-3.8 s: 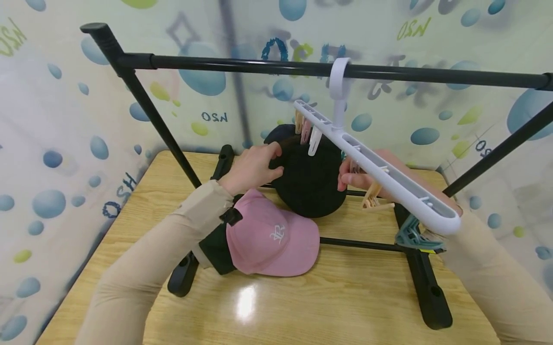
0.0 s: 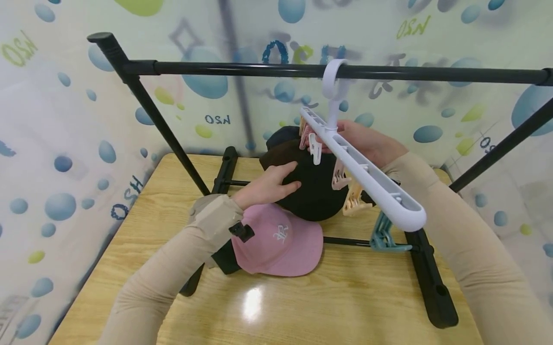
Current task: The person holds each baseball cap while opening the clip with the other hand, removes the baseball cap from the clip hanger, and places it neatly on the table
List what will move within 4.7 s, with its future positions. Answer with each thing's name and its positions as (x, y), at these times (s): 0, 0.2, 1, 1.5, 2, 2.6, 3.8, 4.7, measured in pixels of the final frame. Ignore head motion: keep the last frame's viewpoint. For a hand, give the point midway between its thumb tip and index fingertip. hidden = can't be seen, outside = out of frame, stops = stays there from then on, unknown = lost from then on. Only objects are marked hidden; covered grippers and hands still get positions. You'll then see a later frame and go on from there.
black baseball cap: (314, 187) (314, 188) (321, 189) (323, 192) (311, 214) (300, 230) (302, 235) (297, 239)
white clip hanger: (340, 148) (339, 148) (363, 136) (382, 136) (386, 141) (369, 149) (362, 149) (363, 148)
left hand: (297, 175) (298, 178) (300, 190) (301, 180) (304, 184) (302, 196) (273, 220) (252, 235)

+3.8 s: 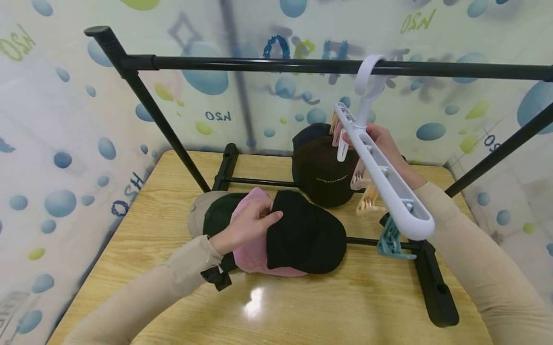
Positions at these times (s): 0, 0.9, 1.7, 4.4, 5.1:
left hand: (274, 218) (253, 233) (246, 222) (318, 150) (321, 160)

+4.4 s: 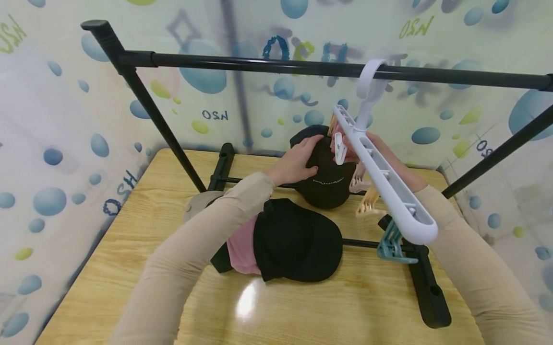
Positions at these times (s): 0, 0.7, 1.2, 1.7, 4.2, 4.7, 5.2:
brown baseball cap: (325, 173) (326, 179) (324, 181) (325, 183) (315, 180) (309, 166) (310, 164)
white clip hanger: (365, 149) (371, 150) (372, 150) (377, 152) hidden hidden (384, 149)
left hand: (316, 151) (319, 162) (318, 164) (319, 167) (309, 165) (296, 145) (297, 140)
right hand: (348, 135) (338, 141) (337, 158) (348, 137) unknown

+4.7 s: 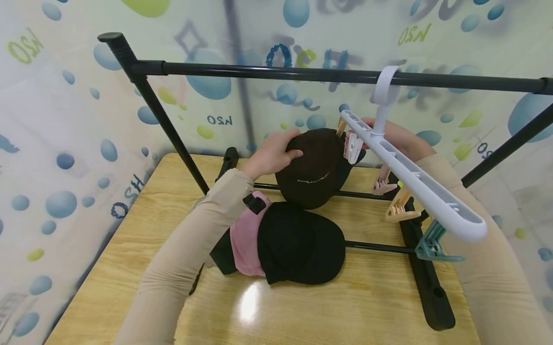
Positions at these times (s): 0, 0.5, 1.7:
brown baseball cap: (311, 168) (312, 165) (327, 225)
left hand: (298, 148) (299, 143) (318, 197)

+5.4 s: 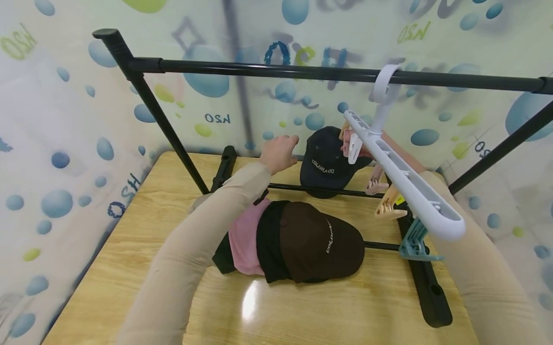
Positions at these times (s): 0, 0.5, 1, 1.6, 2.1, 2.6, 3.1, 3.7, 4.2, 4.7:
navy baseball cap: (328, 161) (326, 164) (321, 165) (313, 156) (316, 167) (323, 178) (322, 182) (323, 183) (326, 187) (327, 186)
white clip hanger: hidden hidden (381, 150) (402, 144) (437, 138) (451, 135) (456, 134) (456, 133) (461, 133) (462, 137)
left hand: (292, 152) (316, 137) (321, 141) (313, 137) (320, 144) (325, 159) (325, 166) (324, 167) stops

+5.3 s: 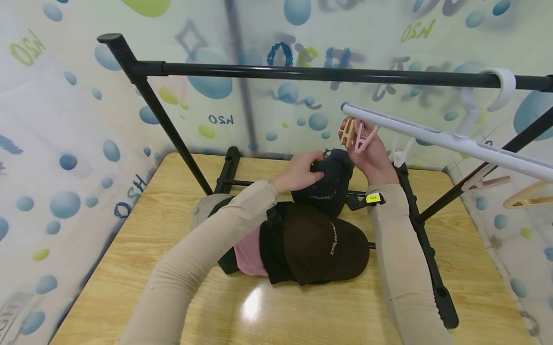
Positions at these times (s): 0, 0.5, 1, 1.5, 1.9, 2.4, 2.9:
navy baseball cap: (327, 184) (307, 167) (298, 164) (301, 163) (315, 167) (339, 197) hidden
left hand: (319, 170) (301, 148) (293, 140) (288, 129) (304, 133) (333, 163) unknown
right hand: (349, 116) (353, 125) (369, 139) (376, 160) (374, 174) (371, 197) unknown

